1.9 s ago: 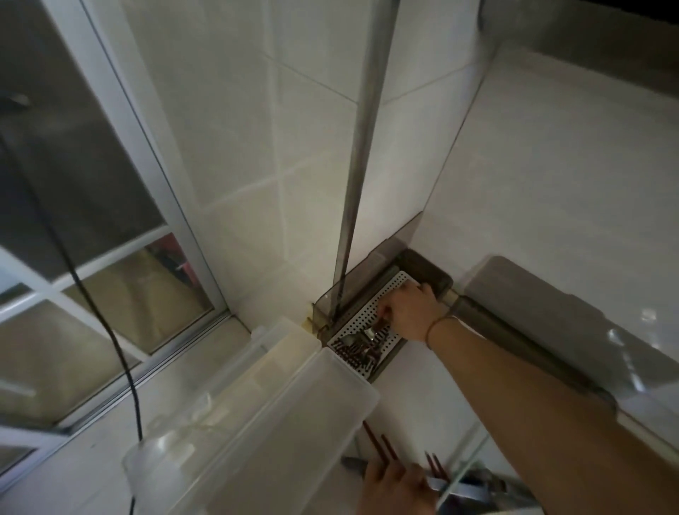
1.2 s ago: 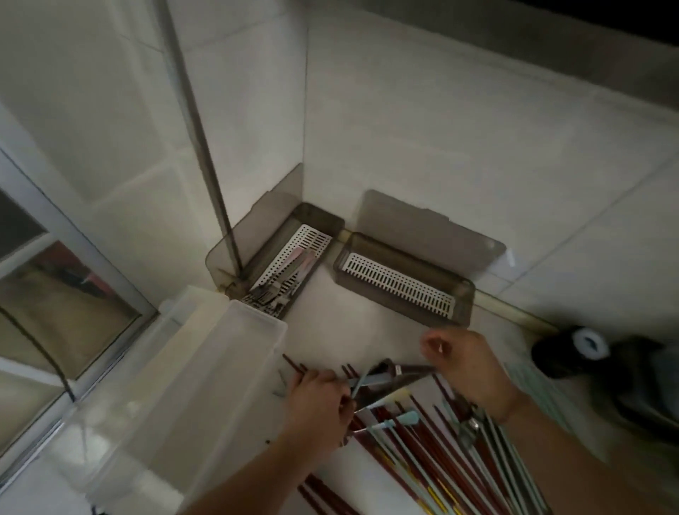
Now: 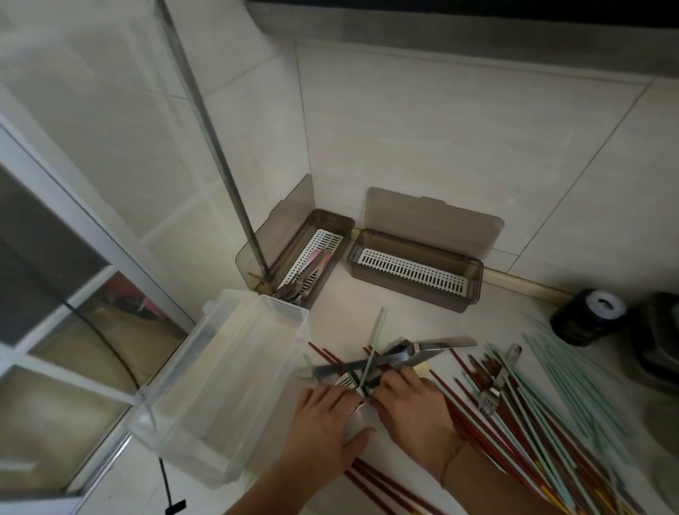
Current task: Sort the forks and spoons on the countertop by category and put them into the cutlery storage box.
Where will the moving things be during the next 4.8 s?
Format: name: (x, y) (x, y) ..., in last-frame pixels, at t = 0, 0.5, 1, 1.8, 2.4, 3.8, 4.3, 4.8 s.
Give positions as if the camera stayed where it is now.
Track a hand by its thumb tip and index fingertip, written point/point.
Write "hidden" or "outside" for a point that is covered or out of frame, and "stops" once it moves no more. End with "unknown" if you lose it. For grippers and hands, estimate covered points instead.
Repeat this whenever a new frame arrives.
teal-handled fork: (367, 401) (352, 341) (307, 270) (312, 271) (312, 271) hidden hidden hidden
yellow-handled fork: (396, 379) (396, 379) (396, 379) (396, 379) (378, 386) (314, 270) stops
left hand: (371, 430)/(364, 405) (333, 340)/(339, 335) (268, 353)/(344, 346) (356, 418)/(350, 393) (362, 402)/(356, 410) (357, 409)/(352, 389) (351, 413)/(348, 406) (344, 400)/(342, 403)
right hand: (382, 416)/(380, 408) (369, 338)/(364, 342) (312, 255)/(311, 262) (365, 342)/(364, 343) (392, 389)/(388, 386) (338, 270)/(334, 266) (392, 374)/(390, 372) (390, 385)/(386, 378)

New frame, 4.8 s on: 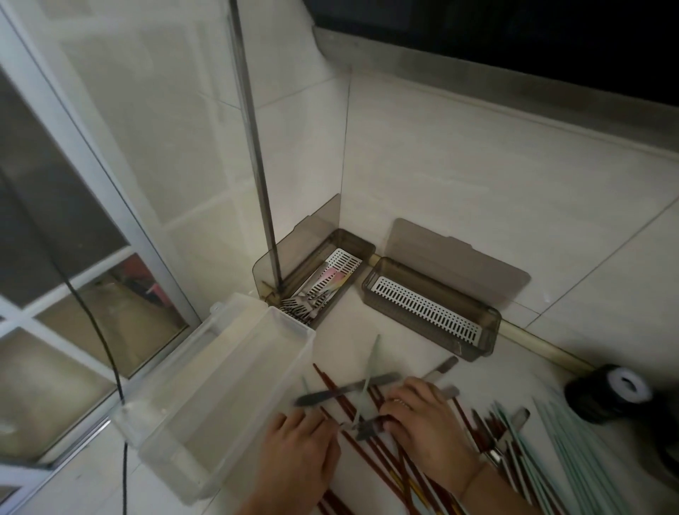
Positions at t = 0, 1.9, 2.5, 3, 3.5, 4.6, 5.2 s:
small metal fork: (371, 423) (309, 288) (311, 294) hidden hidden hidden hidden
steel fork: (438, 371) (438, 371) (438, 371) (420, 387) (433, 380) (296, 270) (304, 282)
left hand: (337, 436)/(333, 438) (313, 416)/(338, 410) (365, 411)/(365, 405) (350, 406)/(355, 398) (384, 411)/(385, 387) (297, 302)/(297, 283) (313, 322)/(316, 312)
right hand: (386, 428)/(383, 419) (322, 270)/(320, 267) (377, 375)/(373, 374) (435, 377)/(423, 363) (454, 379)/(450, 380) (318, 268)/(321, 271) (320, 270)/(318, 268)

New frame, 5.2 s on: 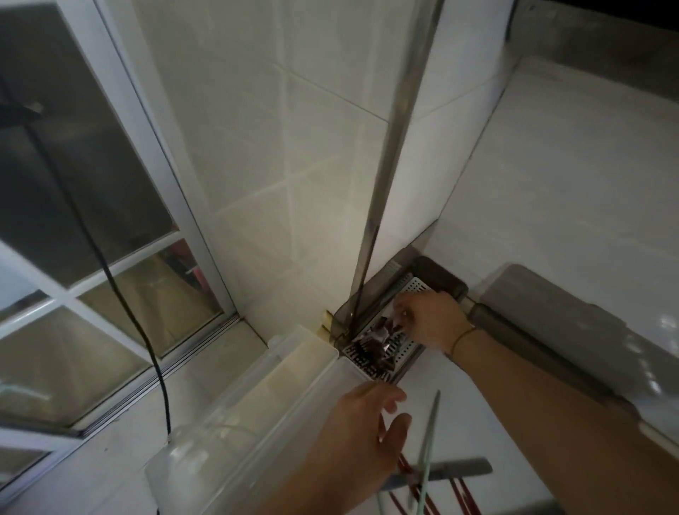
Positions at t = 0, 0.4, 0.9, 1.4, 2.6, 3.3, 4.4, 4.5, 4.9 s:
steel fork: (386, 331) (416, 349) hidden hidden hidden hidden hidden hidden hidden
steel fork: outside outside outside outside (385, 342) (398, 343) hidden hidden hidden
steel table knife: outside outside outside outside outside outside (376, 472) (341, 456) (311, 496)
left hand: (413, 412)/(415, 393) outside/(542, 514) outside outside outside outside outside/(330, 494) outside/(272, 482) (232, 486)/(249, 462)
right hand: (401, 311)/(396, 306) (603, 447)/(602, 443) outside outside (405, 330)/(398, 333) (520, 451)/(514, 448) (400, 452)/(392, 458) (364, 433)/(355, 438) (326, 458)/(323, 456)

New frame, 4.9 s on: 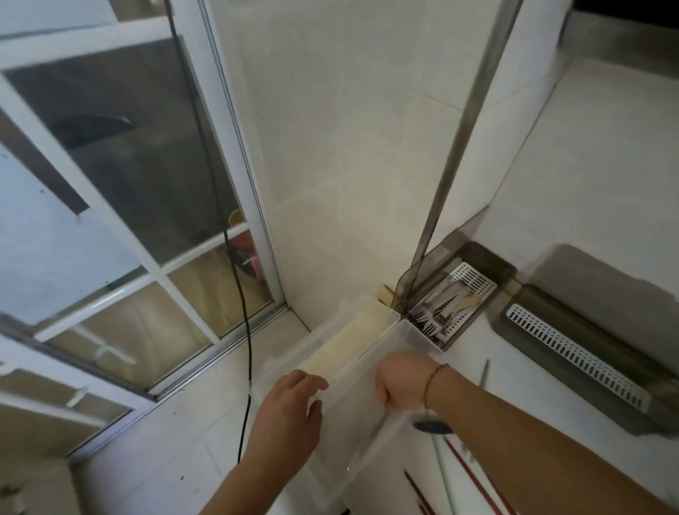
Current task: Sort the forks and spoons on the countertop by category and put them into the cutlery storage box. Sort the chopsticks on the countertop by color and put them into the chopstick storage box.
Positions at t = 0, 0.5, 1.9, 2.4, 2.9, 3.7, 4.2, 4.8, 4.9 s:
steel table knife: (377, 427) (397, 400) stops
steel table knife: (446, 427) (446, 427) (485, 438) (384, 419) (377, 433) (402, 425) hidden hidden hidden
mint green chopstick: (481, 388) (481, 388) (559, 422) (569, 437) stops
left hand: (318, 404)/(331, 387) (322, 401)/(332, 385) (457, 437)/(479, 443) (372, 418)/(389, 405) (377, 483)/(374, 463) outside outside (593, 442)/(597, 397) (578, 404)/(587, 354)
right hand: (388, 400)/(384, 400) (388, 369)/(387, 370) (597, 467)/(583, 449) (399, 394)/(390, 391) (381, 402)/(377, 401) (641, 510)/(636, 503) outside outside outside/(659, 392)

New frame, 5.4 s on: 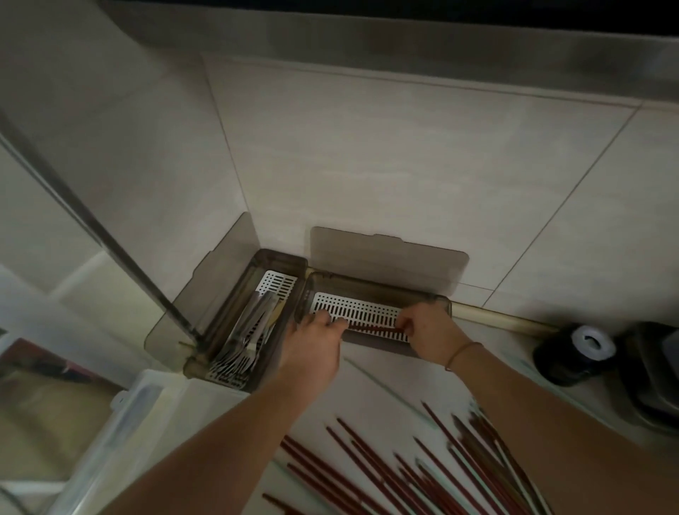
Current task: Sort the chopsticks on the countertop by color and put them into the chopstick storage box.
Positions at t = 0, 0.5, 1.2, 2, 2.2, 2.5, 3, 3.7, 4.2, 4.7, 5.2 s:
brown lidded chopstick box: (371, 315) (379, 329) (382, 333) (375, 351) (371, 350) (373, 351) (381, 353) (379, 358) (370, 367) (372, 373) (372, 374)
mint green chopstick: (390, 392) (390, 392) (387, 401) (383, 364) (368, 369) (366, 374) hidden hidden hidden hidden hidden
red chopstick with yellow end: (380, 330) (377, 351) (362, 403) stops
red chopstick with yellow end: hidden hidden (389, 469) (389, 469) (389, 469) (389, 469) (389, 470) (388, 467) (393, 381) (381, 380) (365, 398)
left hand: (333, 339)/(345, 317) (346, 344)/(353, 338) (337, 345)/(344, 337) (330, 370)/(332, 358) (325, 372)/(324, 357) (327, 374)/(326, 362) (324, 368)/(340, 362) (315, 377)/(327, 365) (311, 387)/(327, 378) (309, 395)/(328, 385) (323, 435)/(333, 420)
right hand: (410, 326)/(397, 321) (406, 351)/(393, 351) (404, 423)/(405, 423) (404, 362)/(398, 363) (388, 367)/(380, 364) (389, 375)/(384, 373) (390, 475)/(392, 465) (387, 474)/(385, 473) (383, 376)/(381, 380) (377, 376)/(365, 376) (380, 387)/(373, 386)

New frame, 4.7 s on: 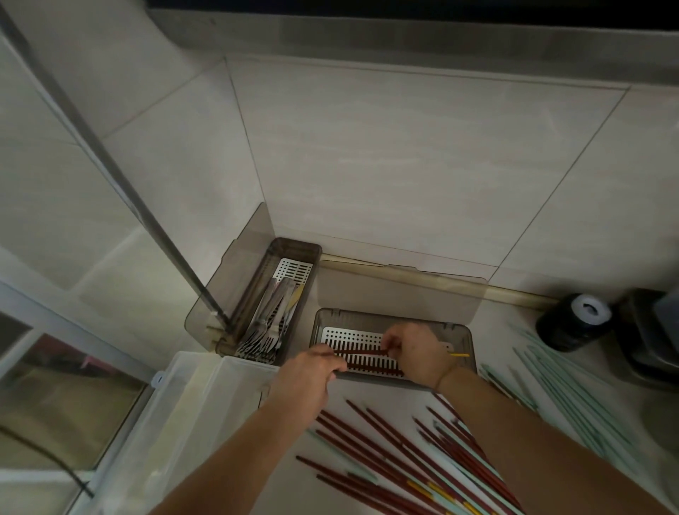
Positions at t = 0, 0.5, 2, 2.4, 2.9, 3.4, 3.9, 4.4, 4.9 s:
red chopstick with yellow end: (398, 353) (385, 368) stops
pair of red chopsticks: hidden (401, 469) (389, 346) (383, 356) (386, 364) stops
red chopstick with yellow end: hidden hidden hidden hidden (374, 451) (391, 441) (382, 349) (388, 355) (388, 355)
red chopstick with yellow end: hidden hidden hidden hidden (376, 466) (376, 466) (376, 466) (376, 466) (399, 409)
left hand: (334, 367)/(351, 357) (350, 400)/(359, 387) (349, 381)/(353, 361) (342, 383)/(350, 373) (365, 433)/(370, 422) (376, 440)/(378, 426) (354, 422)/(361, 408) (365, 467)/(364, 461) (390, 441)/(387, 429)
right hand: (394, 349)/(383, 350) (400, 355)/(393, 355) (408, 335)/(401, 335) (400, 345)/(400, 348) (405, 497)/(410, 479) (412, 489)/(420, 469) (416, 340)/(414, 344) (410, 403)/(413, 404) (440, 435)/(441, 422)

